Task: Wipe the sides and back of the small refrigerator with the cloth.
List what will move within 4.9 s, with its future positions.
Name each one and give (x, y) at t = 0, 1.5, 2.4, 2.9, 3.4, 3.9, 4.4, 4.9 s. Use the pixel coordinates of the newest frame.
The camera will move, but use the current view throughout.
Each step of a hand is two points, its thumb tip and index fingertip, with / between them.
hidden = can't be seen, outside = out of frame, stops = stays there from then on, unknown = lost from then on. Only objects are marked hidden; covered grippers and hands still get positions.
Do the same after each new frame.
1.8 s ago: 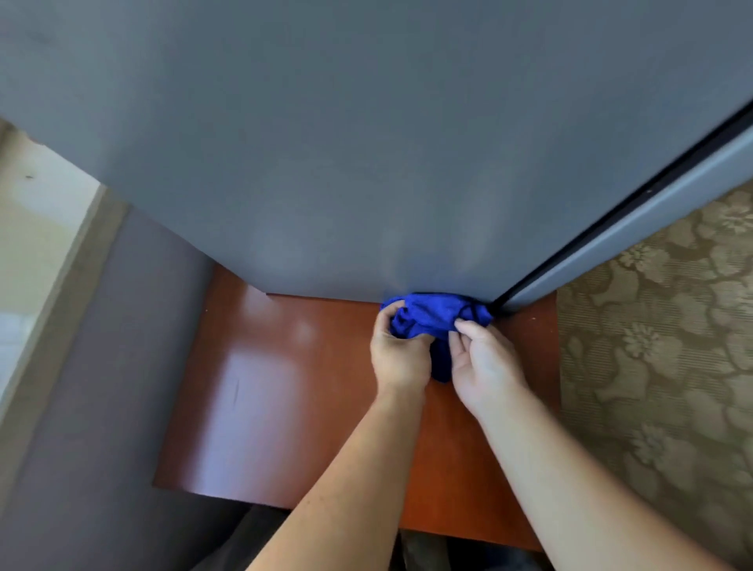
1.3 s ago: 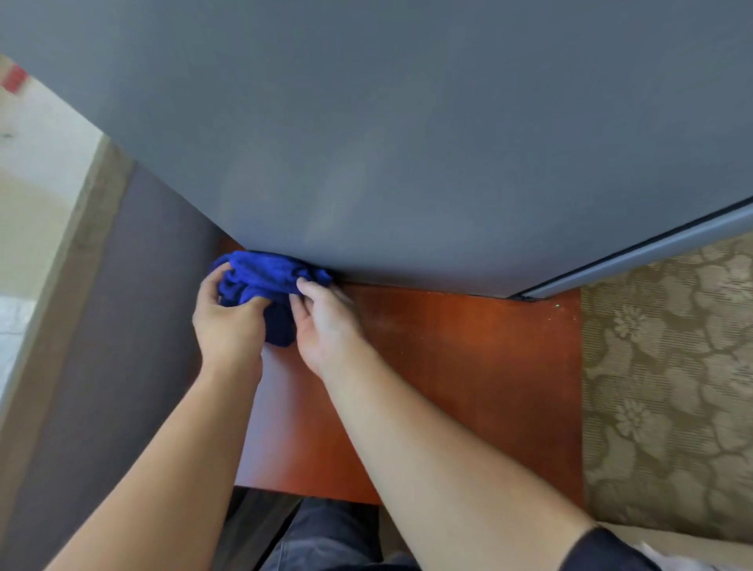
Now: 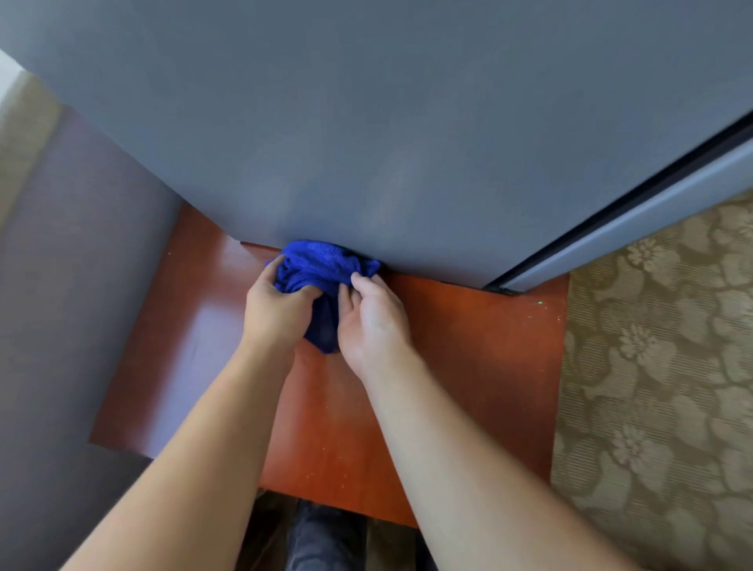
blue cloth: (322, 278) hidden hidden hidden outside outside outside outside

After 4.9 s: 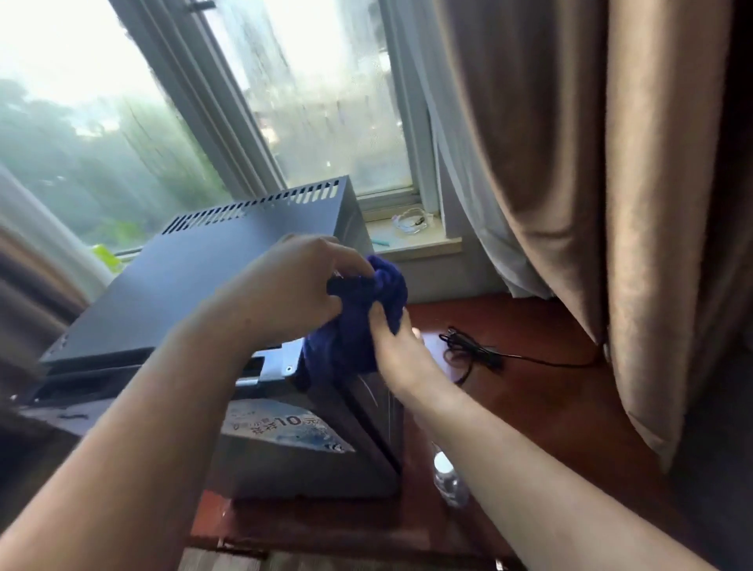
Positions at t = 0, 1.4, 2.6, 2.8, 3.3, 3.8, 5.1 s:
blue cloth: (356, 320) (366, 213) (302, 249) (320, 228) (251, 309) (291, 252) (384, 272)
left hand: (330, 296)/(383, 275) (356, 183)/(374, 188) (281, 244)/(277, 249) (290, 217)/(291, 222) (229, 314)/(219, 324) (269, 259)/(274, 262) (392, 225)/(392, 232)
right hand: (370, 299)/(372, 298) (362, 214)/(365, 201) (301, 245)/(281, 216) (314, 222)/(304, 195) (246, 310)/(225, 285) (298, 255)/(278, 223) (372, 287)/(378, 274)

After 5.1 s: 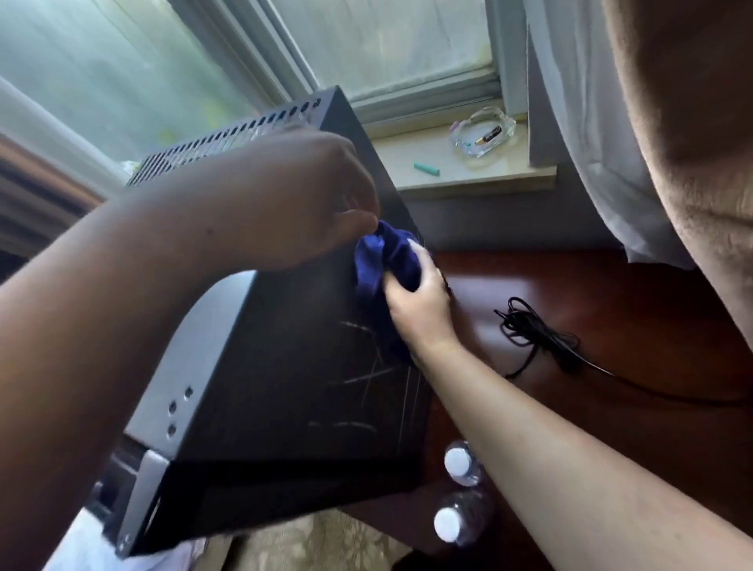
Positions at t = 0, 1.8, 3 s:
blue cloth: (384, 271) (435, 261) (444, 307)
left hand: (375, 216)/(381, 223) (449, 288)/(448, 290) (445, 334)/(447, 306)
right hand: (376, 278)/(393, 249) (445, 285)/(432, 284) (436, 335)/(430, 313)

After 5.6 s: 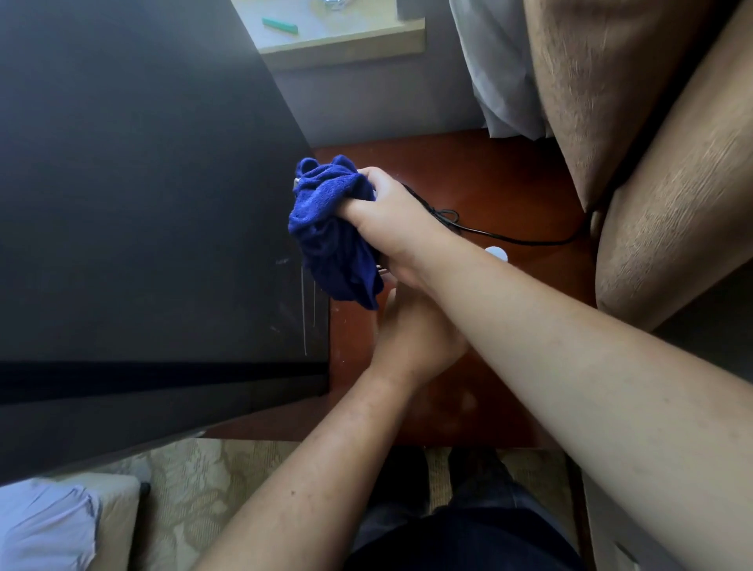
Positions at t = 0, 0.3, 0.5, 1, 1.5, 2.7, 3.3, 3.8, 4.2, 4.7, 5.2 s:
blue cloth: (333, 230) (309, 238) (293, 293) (326, 354) (309, 239) (303, 175) (311, 315) (209, 378) hidden hidden hidden
right hand: (324, 204)/(334, 189) (302, 226)/(321, 206) (288, 290)/(298, 268) (321, 363)/(318, 339) (306, 243)/(301, 234) (299, 159)/(305, 175) (299, 316)/(302, 299) (203, 386)/(207, 329) outside unknown

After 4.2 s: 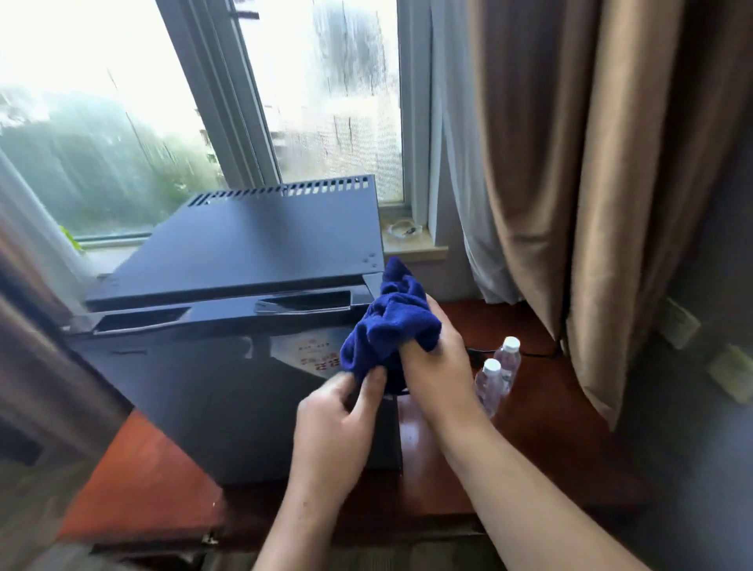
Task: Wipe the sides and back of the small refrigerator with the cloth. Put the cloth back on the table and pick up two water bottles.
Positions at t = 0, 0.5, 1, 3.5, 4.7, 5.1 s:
blue cloth: (389, 324) (290, 304) (320, 271) (423, 327) (463, 332) (463, 332)
left hand: (381, 365)/(379, 396) (334, 357)/(334, 370) (362, 319)/(357, 304) (401, 330)/(395, 331) (509, 338)/(496, 335) (489, 369)/(489, 361)
right hand: (389, 325)/(390, 290) (351, 322)/(342, 252) (374, 270)/(374, 245) (390, 343)/(391, 343) (529, 354)/(524, 332) (510, 362)/(511, 348)

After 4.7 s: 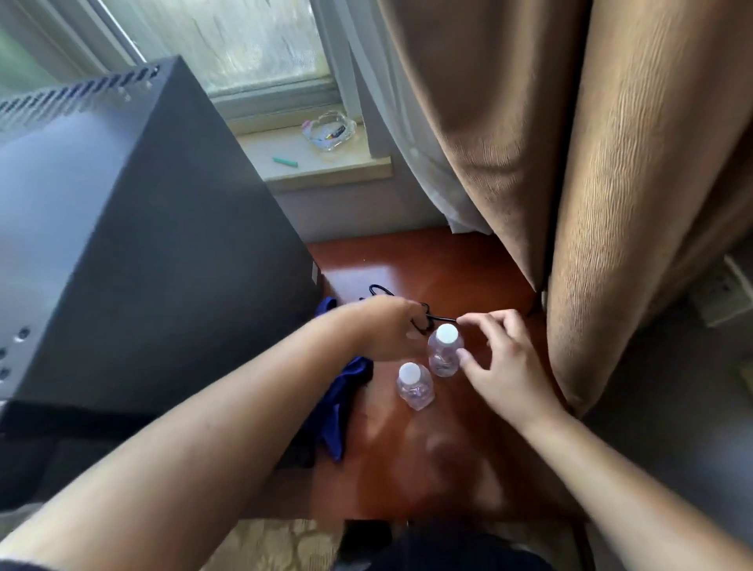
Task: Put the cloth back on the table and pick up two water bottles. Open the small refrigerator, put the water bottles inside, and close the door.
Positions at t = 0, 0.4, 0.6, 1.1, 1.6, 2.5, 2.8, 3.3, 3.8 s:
clear water bottle with white cap: (414, 386) (411, 383) (405, 403) outside outside outside outside outside outside
clear water bottle with white cap: (445, 350) (443, 360) (436, 394) outside outside outside outside hidden hidden
dark mini fridge door with sticker: (106, 459) (106, 459) (106, 459) (106, 459) (106, 459) (141, 455) (136, 465) (154, 500) (248, 561)
left hand: (430, 345)/(420, 329) (398, 386)/(404, 369) (391, 391)/(392, 367) outside outside outside outside outside outside
right hand: (464, 357)/(463, 323) (440, 363)/(446, 338) (427, 380)/(438, 359) outside outside outside outside unknown

